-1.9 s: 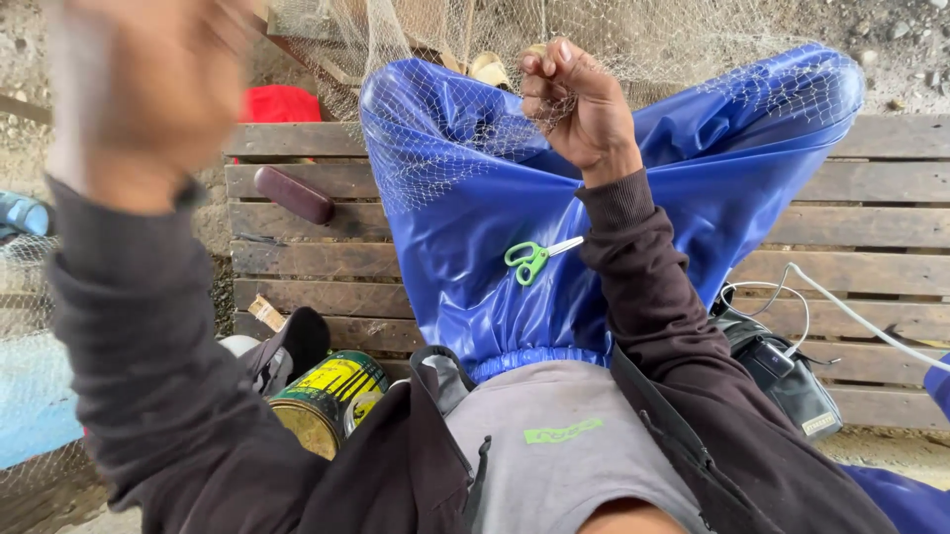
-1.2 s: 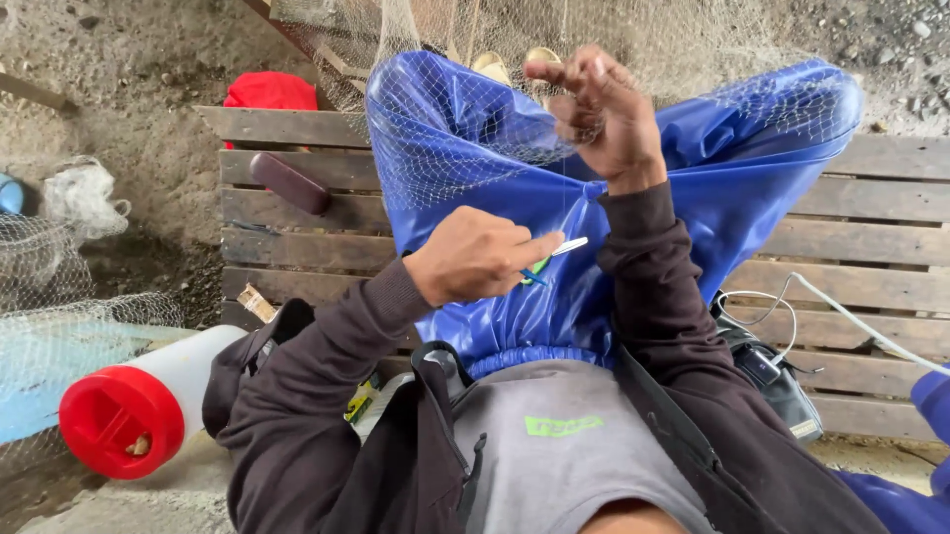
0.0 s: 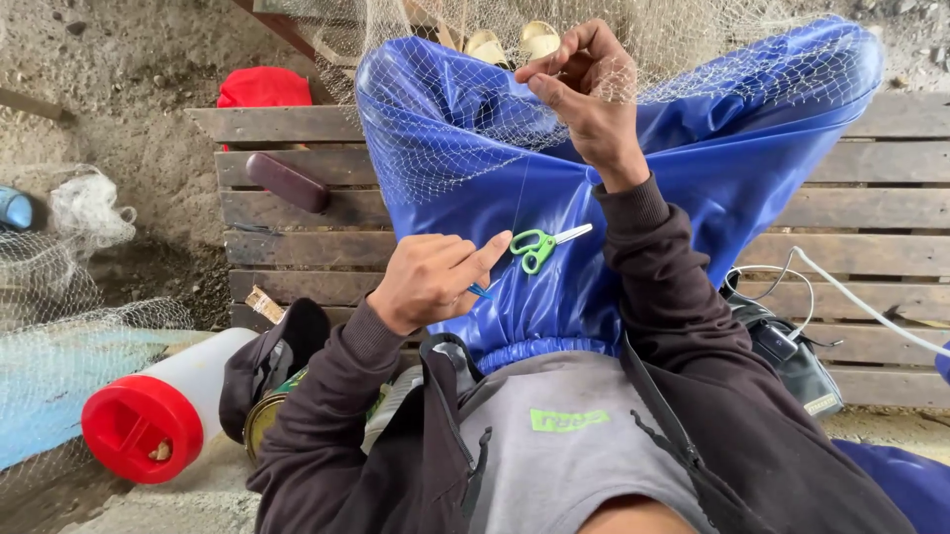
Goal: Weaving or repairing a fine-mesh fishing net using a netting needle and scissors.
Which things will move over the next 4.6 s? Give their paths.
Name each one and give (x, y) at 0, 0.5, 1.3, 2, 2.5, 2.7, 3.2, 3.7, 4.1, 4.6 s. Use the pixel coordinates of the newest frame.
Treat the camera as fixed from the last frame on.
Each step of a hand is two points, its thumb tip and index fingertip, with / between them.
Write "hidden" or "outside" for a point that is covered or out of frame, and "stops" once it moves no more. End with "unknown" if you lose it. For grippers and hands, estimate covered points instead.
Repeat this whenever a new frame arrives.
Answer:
blue netting needle: (460, 283) (472, 275) (526, 273) (535, 268) (538, 269) (532, 267) (524, 252) (540, 251) (552, 260) (576, 225)
fine white mesh fishing net: (572, 82) (565, 87) (561, 90) (567, 100) (571, 94) (573, 91) (574, 88) (572, 90) (563, 89) (544, 82)
left hand: (464, 259)/(506, 237) (491, 256)/(513, 233) (526, 254)/(558, 227) (538, 252)/(565, 225) (548, 247)/(572, 221) (540, 244)/(566, 219) (529, 239)/(557, 207) (552, 243)/(574, 205) (559, 236)/(591, 208) (589, 203)/(604, 167)
right hand: (529, 76)/(559, 62) (530, 78)/(549, 71) (534, 89)/(538, 57) (539, 95)/(543, 93) (539, 85)/(552, 66) (539, 81)/(551, 57) (546, 65)/(565, 39) (544, 73)/(556, 49) (540, 67)/(547, 47) (519, 51)/(516, 48)

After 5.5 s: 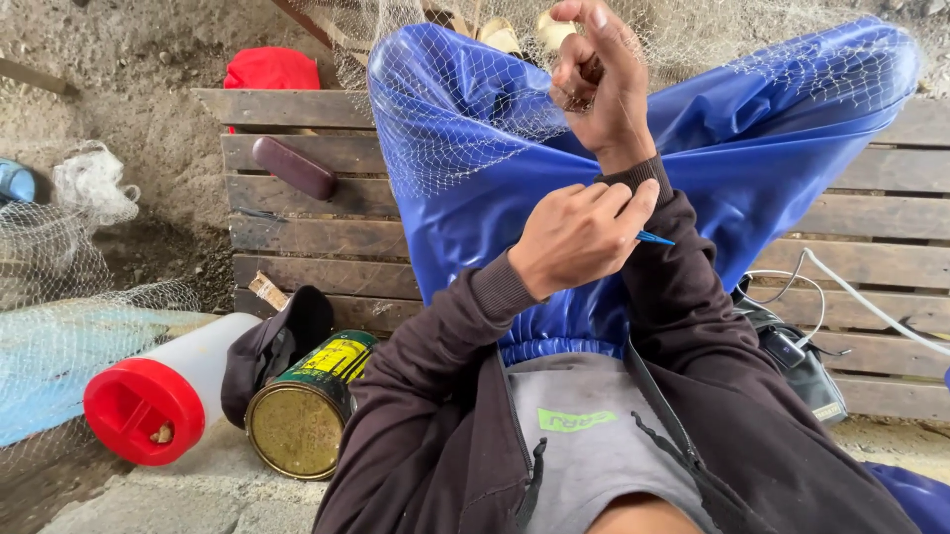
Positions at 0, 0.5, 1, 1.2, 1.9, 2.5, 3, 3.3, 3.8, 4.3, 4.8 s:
blue netting needle: (619, 230) (602, 235) (547, 253) (519, 248) (483, 251) (528, 258) (506, 238) (495, 180) (470, 54) (556, 67) (509, 198)
fine white mesh fishing net: (579, 71) (590, 68) (604, 67) (609, 67) (611, 71) (612, 72) (611, 72) (605, 74) (612, 73) (618, 72) (603, 74)
left hand: (633, 214)/(649, 182) (617, 219)/(632, 188) (569, 220)/(579, 207) (537, 218)/(553, 200) (499, 222)/(516, 203) (526, 234)/(567, 205) (538, 226)/(543, 174) (522, 115)/(525, 87) (523, 46)/(532, 54) (592, 85)/(597, 53) (561, 197)/(557, 146)
right hand: (592, 13)/(558, 19) (605, 7)/(593, 17) (621, 9)/(605, 8) (621, 11)/(608, 12) (607, 24)/(599, 35) (619, 28)/(612, 35) (621, 28)/(613, 34) (615, 30)/(607, 40) (609, 37)/(601, 41) (597, 38)/(598, 47) (589, 43)/(584, 50)

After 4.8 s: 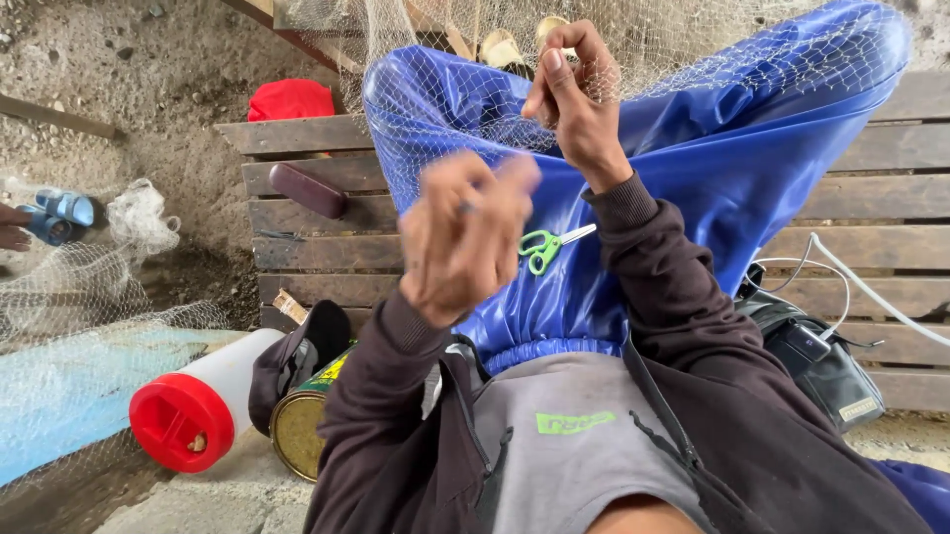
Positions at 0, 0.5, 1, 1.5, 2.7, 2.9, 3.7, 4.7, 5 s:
blue netting needle: (468, 206) (491, 267) (525, 261) (551, 249) (544, 276) (548, 277) (490, 270) (460, 257) (518, 273)
fine white mesh fishing net: (567, 82) (566, 83) (552, 97) (552, 100) (546, 118) (545, 118) (551, 112) (544, 101) (551, 105)
left hand: (517, 202)/(508, 155) (523, 264)/(554, 239) (556, 247)/(576, 228) (580, 235)/(596, 220) (575, 261)/(596, 243) (580, 263)/(598, 246) (532, 260)/(543, 240) (502, 253)/(517, 228) (554, 265)/(569, 233)
right hand: (549, 53)/(546, 61) (551, 54)/(548, 60) (530, 83)/(525, 75) (537, 79)/(542, 77) (540, 114)/(543, 117) (536, 119)/(539, 120) (548, 105)/(552, 103) (548, 77)/(555, 80) (543, 91)/(557, 74)

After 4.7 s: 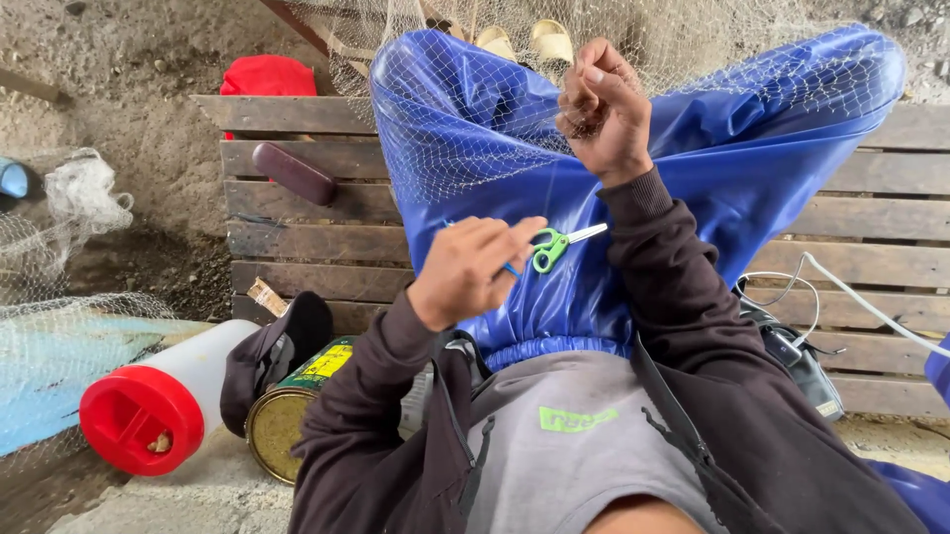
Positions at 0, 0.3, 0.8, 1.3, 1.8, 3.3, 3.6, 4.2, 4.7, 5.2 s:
blue netting needle: (482, 249) (539, 268) (578, 277) (576, 294) (427, 231) (523, 42) (521, 40) (523, 34) (520, 24) (538, 38)
fine white mesh fishing net: (576, 95) (583, 100) (593, 108) (592, 119) (596, 115) (604, 102) stops
left hand: (526, 247)/(544, 222) (574, 261)/(594, 230) (608, 273)/(635, 241) (608, 291)/(632, 258) (474, 221)/(486, 221) (553, 50)/(562, 39) (568, 44)/(552, 53) (568, 49)/(555, 55) (568, 52)/(550, 43) (572, 49)/(578, 46)
right hand: (583, 71)/(589, 75) (577, 86)/(591, 69) (579, 94)/(589, 104) (572, 115)/(581, 111) (584, 104)/(586, 102) (590, 86)/(589, 89) (592, 87)/(587, 89) (591, 87)/(587, 92) stops

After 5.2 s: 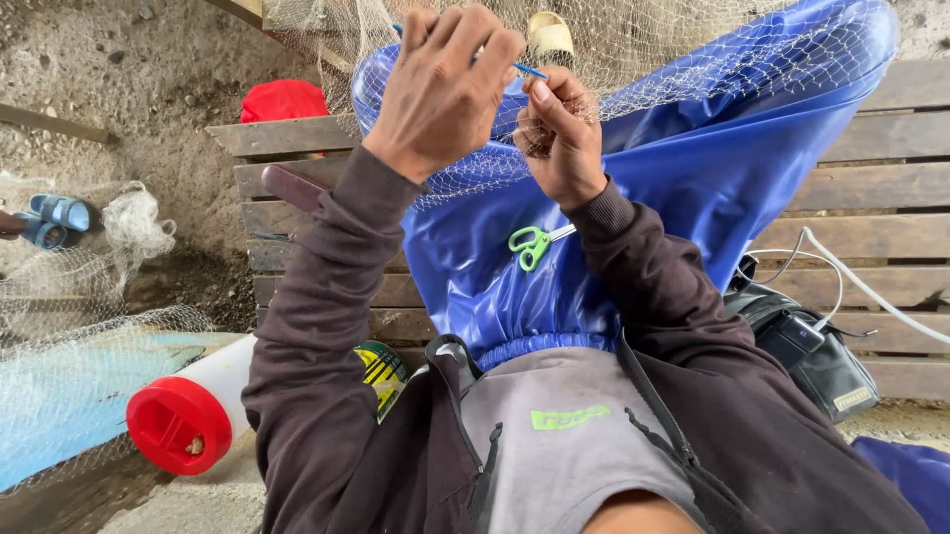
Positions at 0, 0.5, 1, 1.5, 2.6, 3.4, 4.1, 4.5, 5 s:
blue netting needle: (469, 52) (543, 90) (454, 41) (463, 65) (474, 64) (399, 171) (417, 230) (398, 224) (357, 171)
fine white mesh fishing net: (555, 101) (556, 92) (553, 103) (550, 102) (553, 103) (549, 106) (547, 110) (542, 112) (540, 114)
left hand: (505, 58)/(510, 55) (568, 101)/(587, 98) (473, 46)/(476, 56) (491, 82)/(483, 87) (503, 87)/(490, 79) (423, 164)/(421, 123) (442, 223)/(471, 190) (446, 210)/(476, 192) (416, 148)/(450, 126)
right hand: (535, 88)/(537, 90) (527, 89)/(538, 77) (523, 86)/(522, 91) (524, 87)/(523, 91) (530, 85)/(529, 89) (528, 88)/(528, 93) (525, 94)/(527, 100) (517, 106)/(521, 113) (514, 109)/(516, 113)

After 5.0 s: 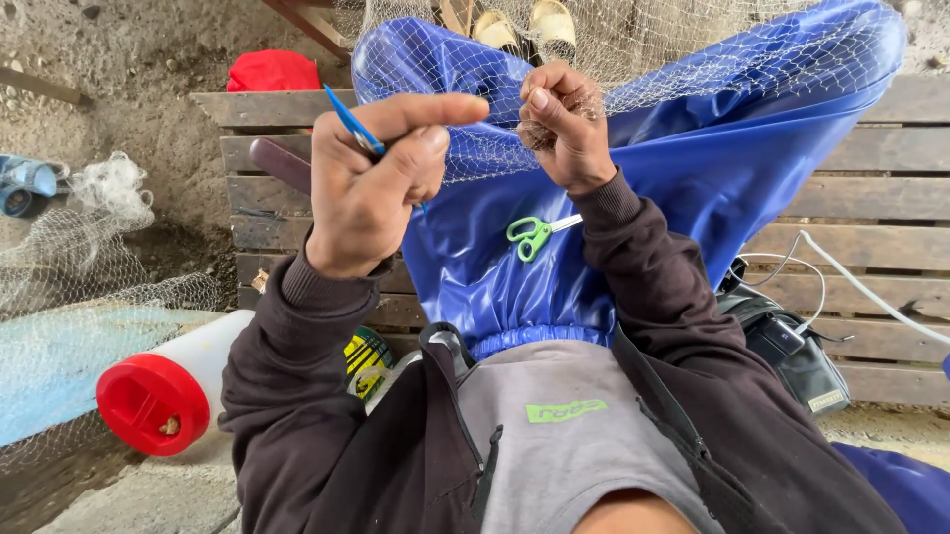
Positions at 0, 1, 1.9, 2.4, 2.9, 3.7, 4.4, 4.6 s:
blue netting needle: (374, 147) (468, 92) (492, 62) (506, 56) (546, 88) (459, 146) (519, 218) (445, 122)
fine white mesh fishing net: (557, 101) (559, 99) (558, 99) (557, 93) (564, 92) (571, 89) (582, 90) (578, 87)
left hand: (438, 126)/(475, 105) (469, 74)/(488, 79) (507, 66)/(506, 61) (546, 72)/(549, 42) (588, 115)/(578, 119) (507, 137)/(537, 105) (560, 220)/(582, 182) (487, 134)/(501, 127)
right hand: (531, 94)/(531, 99) (575, 65)/(544, 78) (575, 64)/(546, 77) (552, 54)/(545, 70) (549, 87)/(549, 82) (558, 73)/(554, 82) (583, 64)/(576, 71) (585, 56)/(575, 71)

